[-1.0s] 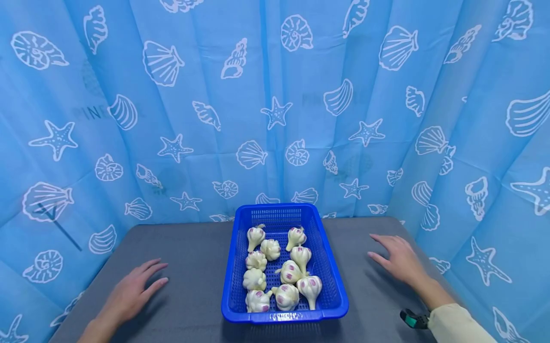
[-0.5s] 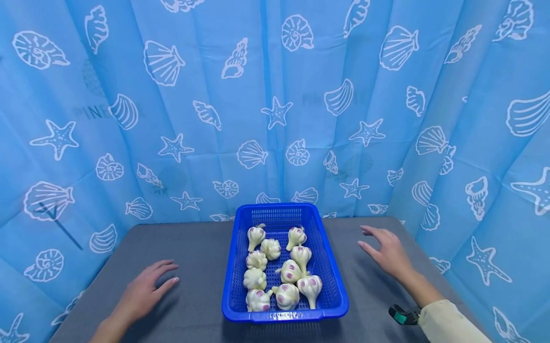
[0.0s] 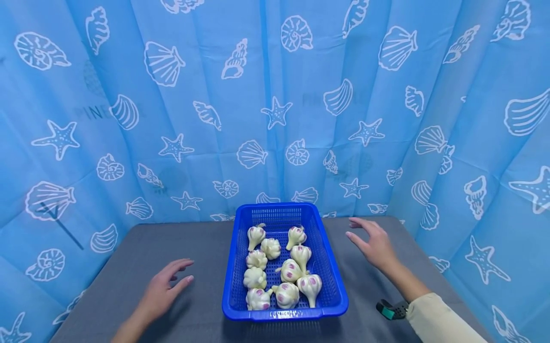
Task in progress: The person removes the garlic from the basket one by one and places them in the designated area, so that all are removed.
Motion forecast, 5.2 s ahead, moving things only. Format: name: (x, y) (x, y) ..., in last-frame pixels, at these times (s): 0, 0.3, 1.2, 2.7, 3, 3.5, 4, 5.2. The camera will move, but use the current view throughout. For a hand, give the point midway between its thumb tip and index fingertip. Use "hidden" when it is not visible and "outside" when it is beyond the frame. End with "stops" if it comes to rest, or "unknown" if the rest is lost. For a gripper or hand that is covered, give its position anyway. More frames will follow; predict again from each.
left hand: (199, 269) (206, 265) (229, 254) (240, 263) stops
right hand: (354, 227) (346, 222) (312, 209) (276, 224) (275, 228) (268, 245) (271, 252) (275, 258)

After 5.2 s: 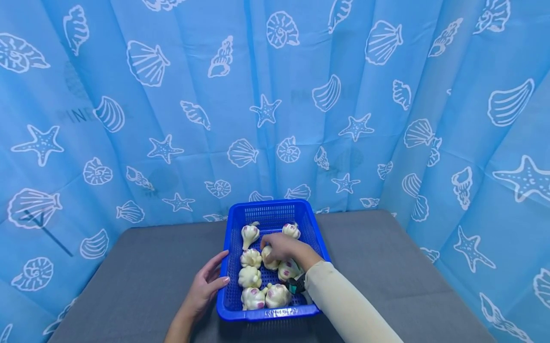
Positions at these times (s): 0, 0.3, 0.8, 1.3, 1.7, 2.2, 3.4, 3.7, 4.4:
white garlic bulb: (270, 255) (270, 254) (269, 246) (274, 237) (280, 233) (297, 228) (338, 225) (343, 229) (344, 230)
right hand: (269, 256) (267, 253) (266, 243) (273, 232) (281, 228) (302, 222) (348, 220) (348, 224) (351, 226)

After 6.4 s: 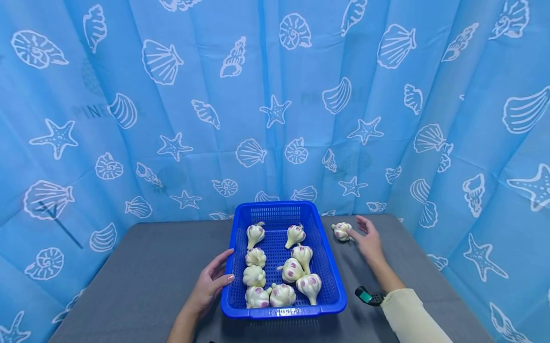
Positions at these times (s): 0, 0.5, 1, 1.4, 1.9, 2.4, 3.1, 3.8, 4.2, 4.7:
right hand: (358, 223) (354, 218) (342, 202) (325, 193) (303, 199) (296, 212) (290, 225) (291, 231) (291, 236) (293, 235)

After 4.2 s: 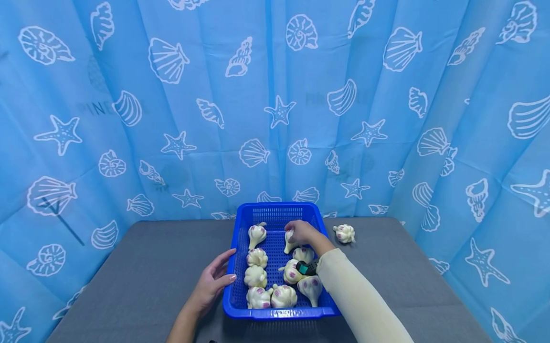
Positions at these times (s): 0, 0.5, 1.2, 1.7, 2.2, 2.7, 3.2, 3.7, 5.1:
white garlic bulb: (292, 238) (293, 238) (292, 233) (300, 233) (322, 234) (343, 238) (361, 245) (371, 247) (369, 230)
right hand: (293, 237) (295, 236) (295, 230) (304, 230) (328, 232) (350, 237) (369, 244) (380, 246) (380, 235)

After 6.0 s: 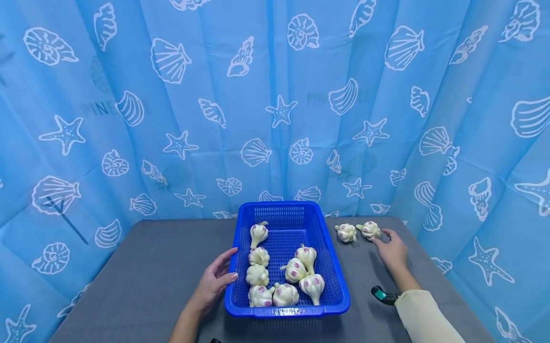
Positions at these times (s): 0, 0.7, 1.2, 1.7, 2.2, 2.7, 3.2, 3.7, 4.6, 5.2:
right hand: (385, 236) (370, 222) (349, 215) (332, 213) (311, 219) (297, 235) (293, 248) (294, 254) (297, 243) (294, 252)

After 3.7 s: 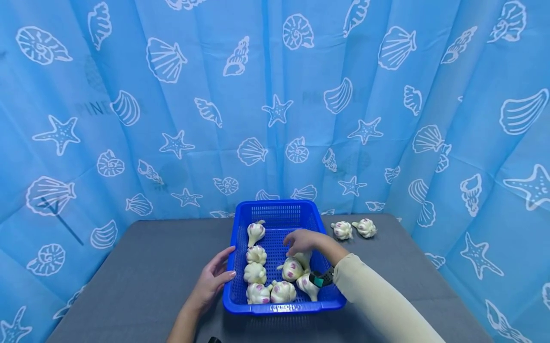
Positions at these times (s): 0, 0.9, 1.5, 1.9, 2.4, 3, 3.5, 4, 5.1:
white garlic bulb: (302, 256) (293, 251) (293, 251) (293, 249) (293, 241) (309, 228) (326, 217) (349, 209) (390, 226)
right hand: (291, 252) (294, 241) (291, 250) (293, 246) (295, 236) (316, 222) (336, 212) (361, 208) (401, 227)

